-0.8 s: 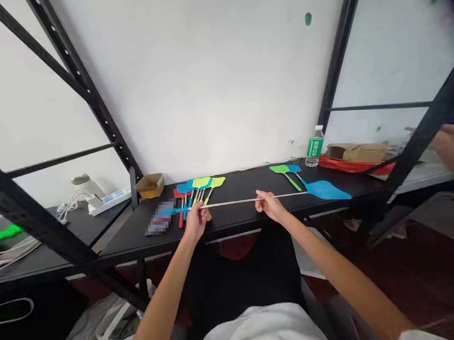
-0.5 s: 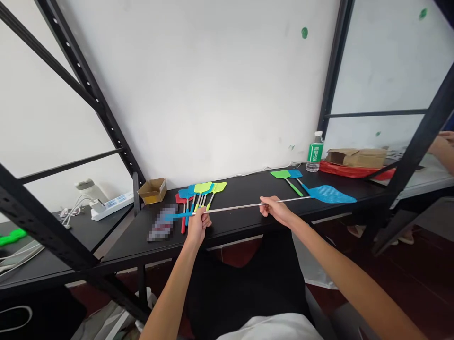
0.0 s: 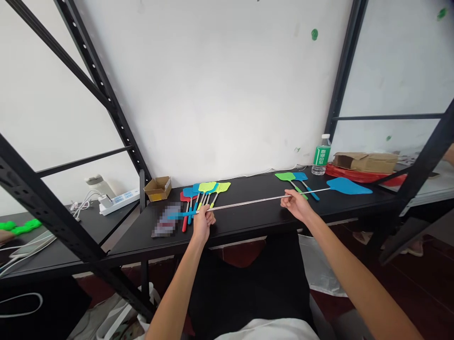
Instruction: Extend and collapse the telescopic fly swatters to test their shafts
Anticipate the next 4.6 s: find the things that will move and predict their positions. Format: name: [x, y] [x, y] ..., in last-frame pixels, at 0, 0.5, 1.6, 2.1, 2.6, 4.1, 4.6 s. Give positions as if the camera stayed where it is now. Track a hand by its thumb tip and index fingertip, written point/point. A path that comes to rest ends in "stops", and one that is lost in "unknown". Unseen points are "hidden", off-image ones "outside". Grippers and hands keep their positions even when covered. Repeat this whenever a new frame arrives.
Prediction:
blue telescopic fly swatter: [264, 199] [263, 201] [250, 193] [231, 205] [237, 205] [244, 213] [252, 203]
left hand: [209, 204]/[204, 218] [210, 204]/[207, 219] [195, 205]/[196, 214] [190, 204]/[198, 214] [209, 203]/[207, 217] [194, 200]/[198, 213] [185, 203]/[193, 215]
right hand: [283, 190]/[287, 201] [281, 191]/[283, 198] [317, 174]/[310, 176] [295, 184]/[287, 184] [298, 185]/[292, 183] [337, 174]/[331, 165] [337, 186]/[334, 159]

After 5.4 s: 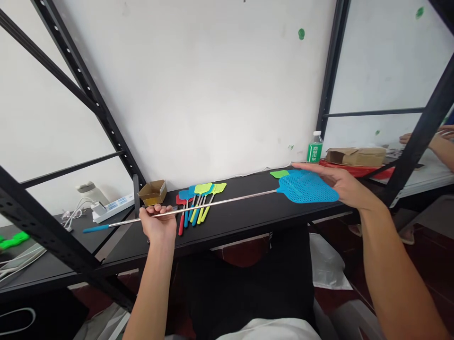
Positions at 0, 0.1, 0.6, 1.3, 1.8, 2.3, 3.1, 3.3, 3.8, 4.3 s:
blue telescopic fly swatter: [221, 202] [219, 202] [215, 205] [218, 208] [223, 207] [219, 207] [216, 208] [215, 208] stops
left hand: [145, 208]/[152, 213] [145, 208]/[151, 213] [147, 204]/[153, 221] [164, 205]/[167, 221] [174, 204]/[176, 220] stops
right hand: [308, 187]/[296, 167] [307, 188]/[295, 172] [305, 192]/[292, 186] [299, 191]/[296, 190] [303, 181]/[300, 182] [299, 180]/[297, 183] [294, 181]/[292, 182] [292, 181]/[290, 182] [289, 182]/[287, 183] [286, 183]/[283, 185]

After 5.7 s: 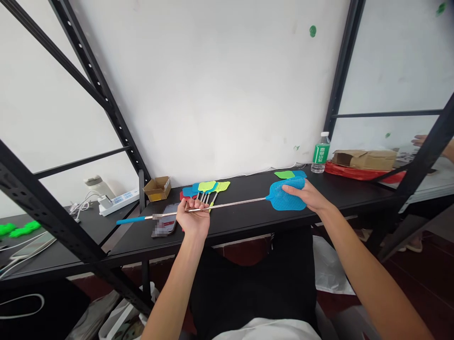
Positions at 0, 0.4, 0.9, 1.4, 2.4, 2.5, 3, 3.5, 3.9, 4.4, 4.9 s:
blue telescopic fly swatter: [216, 207] [229, 200] [242, 197] [250, 197] [253, 205] [254, 205] [254, 204] [251, 202] stops
left hand: [187, 198]/[190, 209] [173, 200]/[180, 205] [146, 203]/[152, 206] [173, 203]/[172, 206] [183, 230]/[185, 226] [183, 229]/[184, 224] [188, 227]/[186, 227] [189, 225]/[189, 225] [192, 223]/[193, 222] [203, 217]/[203, 220] [210, 215]/[209, 216]
right hand: [283, 187]/[279, 187] [296, 176]/[296, 179] [315, 173]/[315, 175] [327, 170]/[326, 172] [328, 177]/[327, 176] [328, 177]/[327, 176] [324, 178]/[324, 176] [318, 177]/[318, 176] [316, 177]/[316, 176] [312, 176]/[312, 177] [306, 176]/[305, 176]

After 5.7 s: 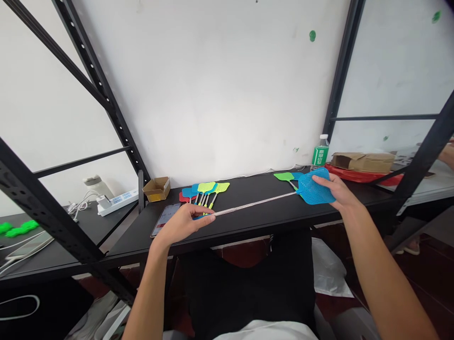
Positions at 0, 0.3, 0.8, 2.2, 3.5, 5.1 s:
blue telescopic fly swatter: [253, 204] [249, 207] [233, 213] [254, 213] [255, 213] [255, 220]
left hand: [216, 217]/[215, 219] [218, 221]/[217, 226] [221, 220]/[212, 232] [230, 219]/[230, 223] [233, 219]/[230, 226] [241, 222]/[240, 227]
right hand: [311, 177]/[311, 179] [301, 179]/[300, 180] [281, 184]/[283, 166] [261, 211]/[263, 219] [260, 212]/[274, 223] [250, 220]/[259, 228]

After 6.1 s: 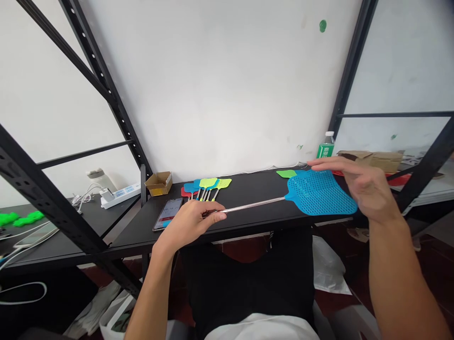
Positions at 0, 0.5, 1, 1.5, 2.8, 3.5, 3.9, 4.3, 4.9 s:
blue telescopic fly swatter: [260, 203] [245, 203] [253, 203] [255, 206] [257, 207] [254, 199] [276, 190] [271, 202] [251, 192]
left hand: [226, 213]/[224, 217] [216, 213]/[214, 213] [218, 214]/[217, 215] [222, 213]/[220, 215] [232, 214]/[229, 218] [222, 209]/[218, 208] [194, 200]/[193, 209] [207, 210]/[207, 211] [184, 198]/[184, 200]
right hand: [360, 177]/[314, 171] outside/[375, 137] [367, 154]/[323, 155] [337, 161]/[306, 164] [311, 170]/[301, 171] [306, 192]/[296, 196] [333, 184]/[322, 186] [341, 189]/[323, 181] [323, 197]/[309, 175]

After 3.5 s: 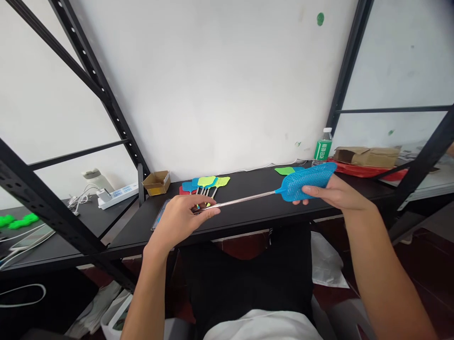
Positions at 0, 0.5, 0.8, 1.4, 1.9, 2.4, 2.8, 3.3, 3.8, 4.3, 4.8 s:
blue telescopic fly swatter: [251, 197] [273, 188] [268, 200] [248, 190] [249, 187] [246, 190] [244, 190] [244, 191] [243, 190] [245, 190] [241, 188]
left hand: [219, 208]/[215, 207] [190, 200]/[189, 209] [203, 209]/[204, 211] [180, 198]/[180, 200] [173, 195]/[175, 196] [178, 202]/[180, 202] [182, 204]/[181, 205] [182, 204]/[181, 206] [183, 206]/[182, 205] stops
right hand: [303, 189]/[293, 194] [330, 181]/[319, 183] [338, 186]/[321, 178] [321, 194]/[307, 172] [320, 182]/[312, 172] [314, 179]/[305, 175] [312, 177]/[306, 177] [312, 175]/[307, 178] [312, 174]/[309, 179] [316, 170]/[311, 176] [312, 167]/[306, 171]

